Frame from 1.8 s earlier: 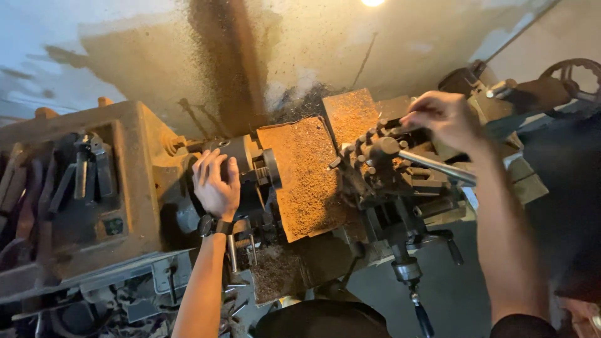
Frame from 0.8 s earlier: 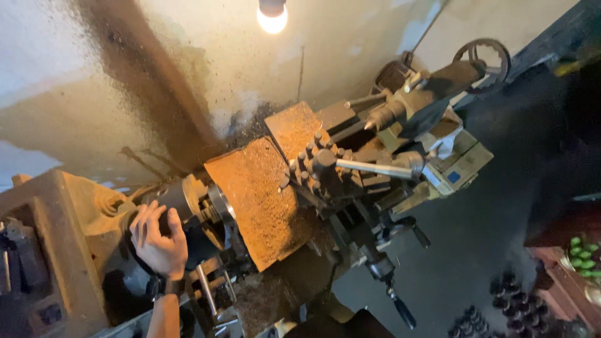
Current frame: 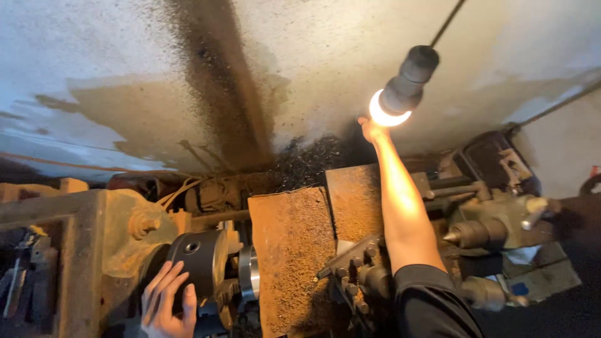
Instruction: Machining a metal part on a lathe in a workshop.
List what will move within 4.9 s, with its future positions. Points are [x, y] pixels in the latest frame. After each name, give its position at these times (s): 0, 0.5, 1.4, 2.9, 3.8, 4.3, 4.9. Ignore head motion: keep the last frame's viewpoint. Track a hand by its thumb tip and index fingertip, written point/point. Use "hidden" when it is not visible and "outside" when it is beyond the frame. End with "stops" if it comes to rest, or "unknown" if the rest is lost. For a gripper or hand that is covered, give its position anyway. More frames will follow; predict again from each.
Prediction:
square tool post with bolts: [364, 279] [364, 279] [364, 279] [364, 279] [382, 284] [367, 276] [381, 278]
left hand: [188, 282]/[184, 274] [189, 274]/[186, 264] outside outside [367, 313]/[346, 263] [351, 313]/[332, 256] [362, 312]/[341, 255]
right hand: [375, 97]/[377, 92] [410, 120]/[416, 113] outside outside/[515, 331] [437, 328]/[433, 313] outside/[500, 328] outside/[454, 321]

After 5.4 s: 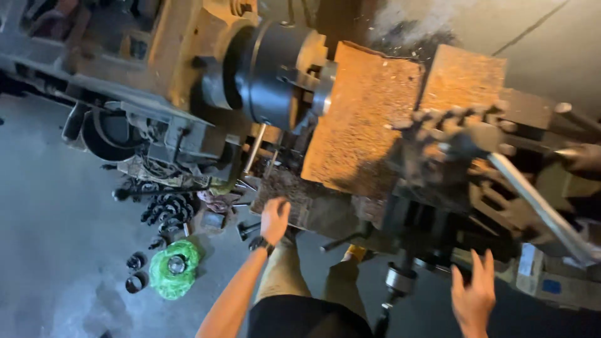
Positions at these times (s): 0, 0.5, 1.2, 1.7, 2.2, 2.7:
T-handle chuck key: hidden [275, 158] [119, 46] [262, 14] [269, 4] [275, 32]
round dark lathe chuck: [280, 75] [280, 75] [260, 70] [267, 78] [240, 87] [240, 87]
left hand: [288, 205]/[283, 200] [267, 178]/[272, 185] [131, 20]/[129, 38] [278, 9]/[261, 3] [297, 42]/outside [311, 53]/[266, 25]
right hand: [455, 268]/[475, 251] [341, 217]/[340, 201] [266, 94]/[269, 91] [272, 126]/[276, 118] [407, 18]/[390, 14] outside

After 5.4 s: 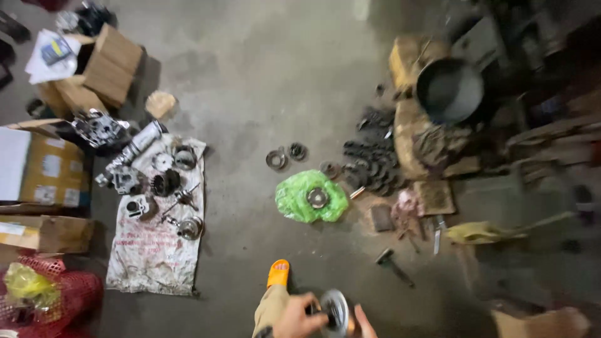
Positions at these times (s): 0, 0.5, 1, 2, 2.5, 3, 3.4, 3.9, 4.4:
round silver metal drum workpiece: [334, 314] [304, 166] [307, 153] stops
small dark metal ring: hidden [324, 294] [312, 304] outside hidden hidden hidden outside hidden
left hand: [323, 317]/[317, 307] [304, 168]/[297, 166] [303, 203]/[302, 196] outside outside outside outside outside outside

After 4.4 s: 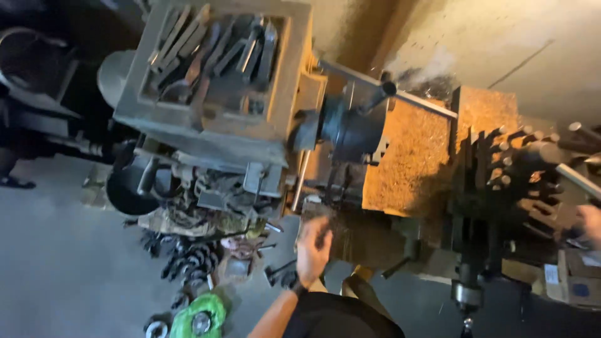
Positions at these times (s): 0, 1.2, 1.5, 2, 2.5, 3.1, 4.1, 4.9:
T-handle chuck key: [388, 89] [361, 77] [355, 88] [362, 79] [353, 85] [358, 78] [350, 83] [336, 88]
left hand: [332, 231]/[327, 219] [361, 103]/[356, 97] [357, 108]/[347, 98] [356, 112]/[346, 97] [354, 111]/[346, 95] [365, 114]/[357, 101] [334, 146]/[335, 135] [360, 155]/[365, 138]
right hand: [561, 193]/[582, 169] [351, 170]/[345, 161] [326, 30]/outside [352, 61]/[341, 50] [379, 171]/[367, 127] [346, 163]/[337, 116] [355, 169]/[351, 146] [354, 137]/[352, 143]

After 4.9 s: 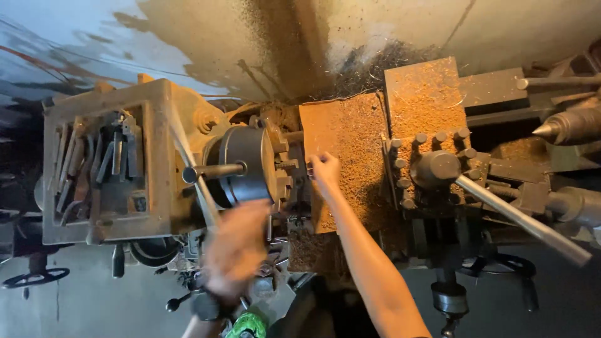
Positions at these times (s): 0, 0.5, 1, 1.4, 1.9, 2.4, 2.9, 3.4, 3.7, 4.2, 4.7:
T-handle chuck key: [191, 175] [192, 191] [181, 176] [202, 175] [203, 164] [194, 168] [198, 171] [205, 160] [206, 185] [221, 151] [221, 160]
small dark metal ring: [311, 168] [292, 169] [312, 175] [311, 149] [322, 179] [331, 205] [301, 155] [314, 159] [296, 148] [360, 205] [396, 261]
left hand: [254, 224]/[256, 203] [211, 87]/[199, 70] [125, 141]/[119, 120] [243, 230]/[247, 204] [297, 147]/[300, 122] [135, 150]/[140, 134] [173, 221]/[159, 198] [292, 195]/[298, 173] [177, 246]/[190, 227] [327, 193]/[330, 167] [289, 141]/[295, 102]
right hand: [305, 157]/[308, 161] [282, 174]/[293, 169] [311, 152]/[302, 169] [310, 137]/[296, 145] [309, 184]/[309, 160] [325, 204]/[322, 197] [289, 165]/[304, 146] [311, 142]/[308, 157] [295, 138]/[292, 149] [360, 199]/[356, 196] [400, 250]/[395, 244]

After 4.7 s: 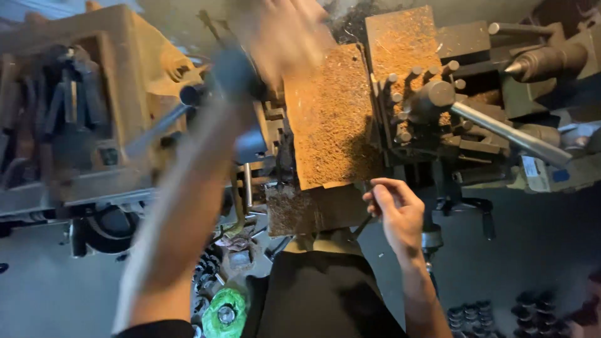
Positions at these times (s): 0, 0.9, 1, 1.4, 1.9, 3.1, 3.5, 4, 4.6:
T-handle chuck key: [190, 96] [204, 96] [209, 110] [198, 103] [187, 97] [196, 124] [170, 134] [187, 132] [195, 92]
small dark metal ring: [376, 199] [319, 165] [296, 156] [286, 151] [286, 142] [279, 123] [293, 137] [312, 126] [313, 144]
left hand: [272, 67]/[277, 19] [187, 169]/[165, 149] [178, 178]/[159, 162] [284, 19]/[275, 13] [157, 50]/[139, 22] [276, 205]/[270, 195] [108, 119]/[109, 107] [232, 224]/[237, 216] [311, 58]/[301, 50]
right hand: [380, 188]/[374, 184] [306, 167]/[308, 155] [286, 164]/[299, 137] [270, 157]/[290, 126] [273, 152]/[293, 121] [273, 127]/[282, 127] [293, 122]/[285, 135] [305, 104]/[298, 122] [312, 139]/[308, 141]

